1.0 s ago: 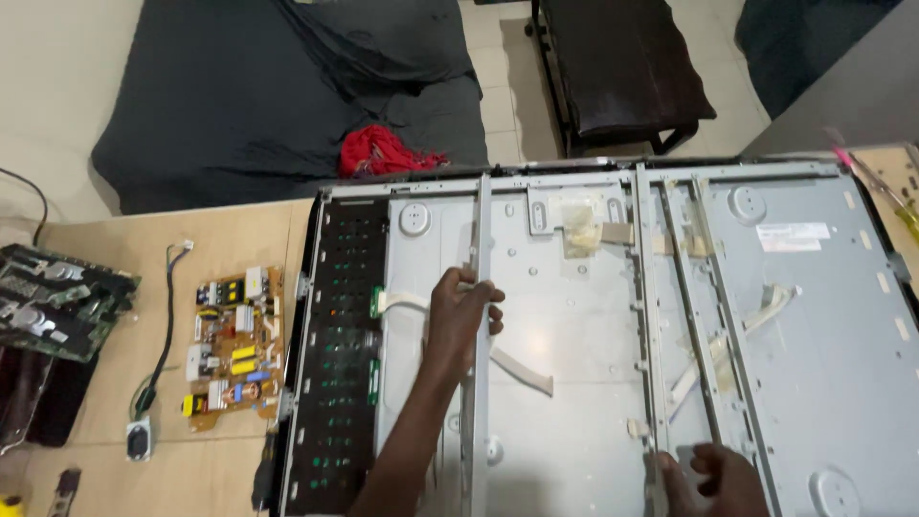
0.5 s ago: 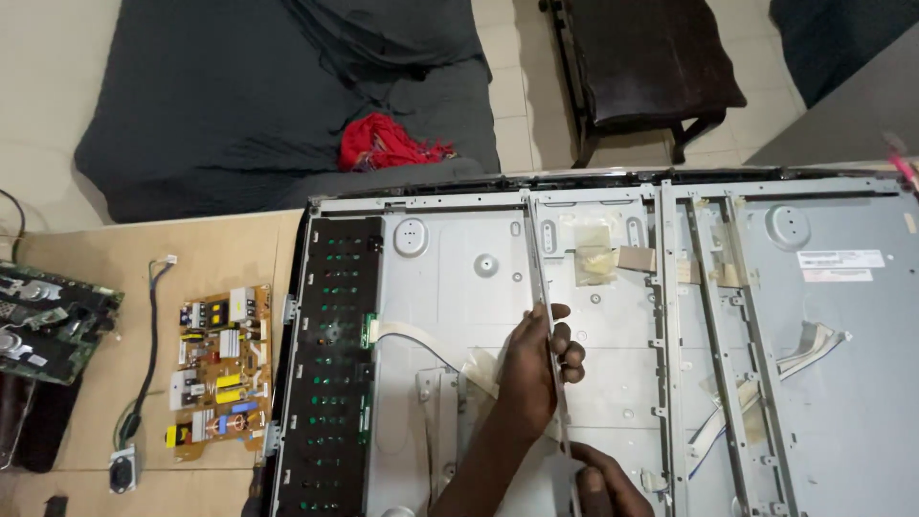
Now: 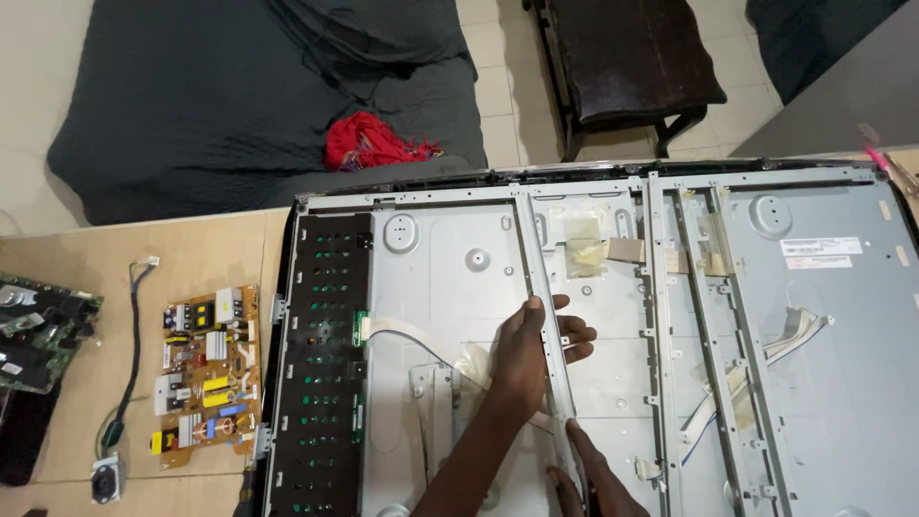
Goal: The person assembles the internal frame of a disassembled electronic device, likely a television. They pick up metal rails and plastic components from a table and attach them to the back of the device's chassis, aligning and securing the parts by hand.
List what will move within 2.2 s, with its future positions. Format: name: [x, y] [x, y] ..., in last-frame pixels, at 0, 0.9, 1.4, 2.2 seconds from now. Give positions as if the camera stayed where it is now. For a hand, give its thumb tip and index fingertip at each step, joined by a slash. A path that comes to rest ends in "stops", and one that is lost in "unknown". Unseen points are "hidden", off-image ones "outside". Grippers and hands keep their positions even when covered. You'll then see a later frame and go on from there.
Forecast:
long silver metal rail: [554, 353] [533, 346] [533, 344] [517, 358]
left hand: [535, 296]/[566, 301] [527, 299]/[548, 303] [529, 300]/[553, 308] [513, 297]/[533, 302]
right hand: [560, 470]/[577, 421] [526, 469]/[545, 421] [530, 473]/[549, 426] [510, 461]/[527, 415]

